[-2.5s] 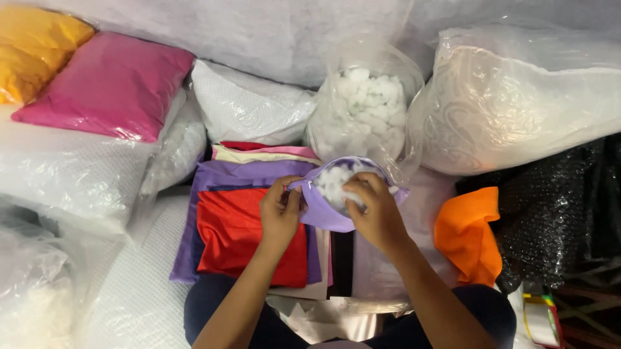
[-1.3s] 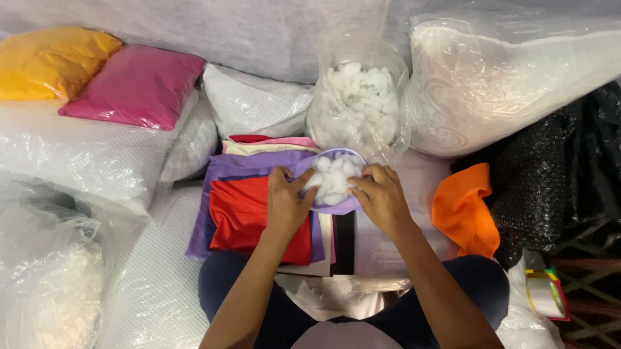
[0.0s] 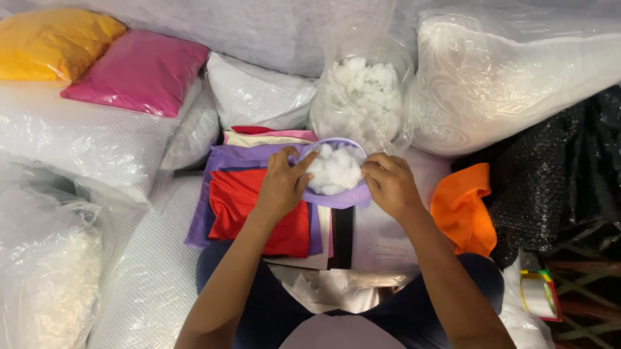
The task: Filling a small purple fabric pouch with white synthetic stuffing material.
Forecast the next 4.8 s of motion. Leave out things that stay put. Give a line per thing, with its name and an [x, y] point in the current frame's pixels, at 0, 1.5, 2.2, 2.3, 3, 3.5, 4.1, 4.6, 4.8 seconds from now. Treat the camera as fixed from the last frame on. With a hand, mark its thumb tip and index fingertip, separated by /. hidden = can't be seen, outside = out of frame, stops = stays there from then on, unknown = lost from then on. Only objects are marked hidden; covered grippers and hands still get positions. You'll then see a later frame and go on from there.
small lavender zippered pouch with white stuffing: [334, 174] [335, 178] [333, 180] [332, 181] [328, 181] [328, 179] [324, 180] [325, 183] [327, 185]
left hand: [311, 177]/[317, 153] [305, 188]/[310, 171] [303, 184]/[302, 173] [305, 184]/[302, 173] [290, 171]/[296, 165] [291, 165]/[293, 158] [281, 166]/[285, 160] [297, 175]/[293, 159] [295, 174]/[294, 166]
right hand: [365, 171]/[361, 173] [366, 188]/[362, 172] [366, 194]/[367, 188] [369, 193]/[370, 188] [359, 190]/[343, 179] [356, 195]/[350, 177] [307, 195]/[308, 172] [321, 174]/[305, 161] [313, 177]/[305, 175]

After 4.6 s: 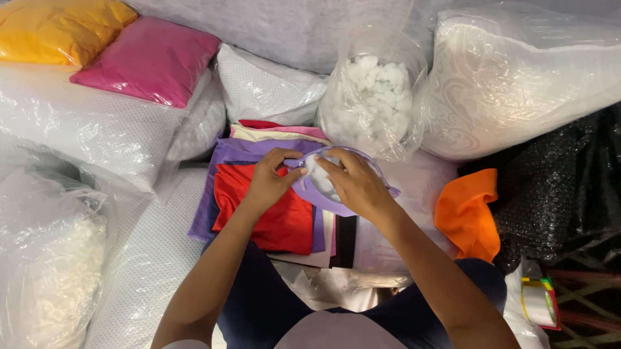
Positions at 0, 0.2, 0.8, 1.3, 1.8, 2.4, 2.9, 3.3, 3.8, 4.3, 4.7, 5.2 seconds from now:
small lavender zippered pouch with white stuffing: [332, 181] [333, 184] [334, 184] [334, 186] [332, 182] [337, 183] [336, 184] [337, 180] [340, 184] stops
left hand: [304, 172]/[301, 156] [302, 170]/[301, 163] [304, 172]/[299, 158] [308, 175]/[298, 156] [298, 173]/[297, 169] [297, 182]/[300, 176] [298, 181]/[304, 189] [295, 178]/[304, 164] [304, 185]/[306, 181] [312, 187]/[310, 183] [324, 206]/[324, 177] [344, 207]/[340, 191]
right hand: [328, 172]/[313, 158] [320, 175]/[313, 173] [318, 178]/[306, 178] [364, 189]/[360, 182] [366, 199]/[363, 190] [368, 201]/[364, 174] [367, 192]/[364, 191] [372, 190]/[373, 194] [372, 192]/[367, 192] [375, 200]/[377, 184] [384, 195]/[383, 194] [388, 190]/[388, 196]

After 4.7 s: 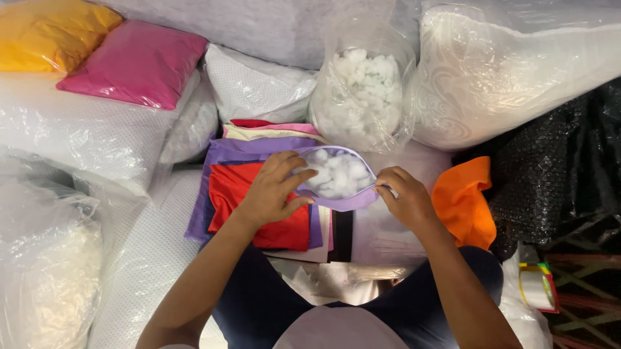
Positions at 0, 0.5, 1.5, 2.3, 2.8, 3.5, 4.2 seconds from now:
small lavender zippered pouch with white stuffing: [338, 178] [334, 179] [332, 181] [337, 182] [336, 188] [341, 184] [326, 187]
left hand: [317, 201]/[316, 172] [338, 201]/[334, 186] [304, 178]/[303, 154] [301, 172]/[299, 161] [292, 172]/[295, 169] [286, 170]/[295, 166] [283, 175]/[292, 171]
right hand: [378, 188]/[376, 186] [381, 183]/[381, 188] [362, 195]/[355, 186] [376, 178]/[378, 174] [374, 188]/[378, 183] [397, 181]/[401, 172] [352, 202]/[345, 186]

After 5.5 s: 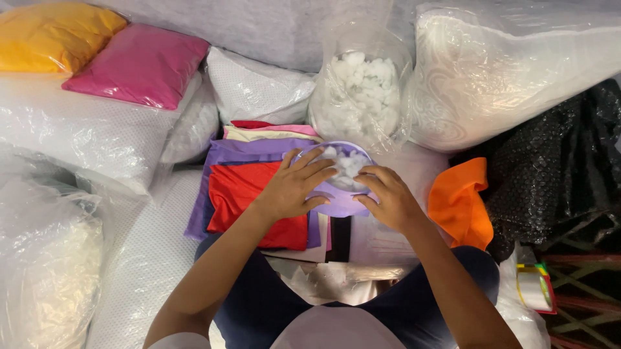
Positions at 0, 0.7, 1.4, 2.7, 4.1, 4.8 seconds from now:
small lavender zippered pouch with white stuffing: [339, 179] [335, 185] [336, 188] [332, 186] [342, 186] [346, 191]
left hand: [333, 202]/[335, 171] [315, 193]/[311, 161] [300, 182]/[296, 177] [291, 180]/[288, 173] [294, 177]/[292, 173] [298, 181]/[296, 175]
right hand: [358, 197]/[354, 180] [360, 210]/[357, 179] [372, 207]/[375, 186] [380, 191]/[379, 189] [368, 232]/[370, 229] [427, 220]/[430, 211]

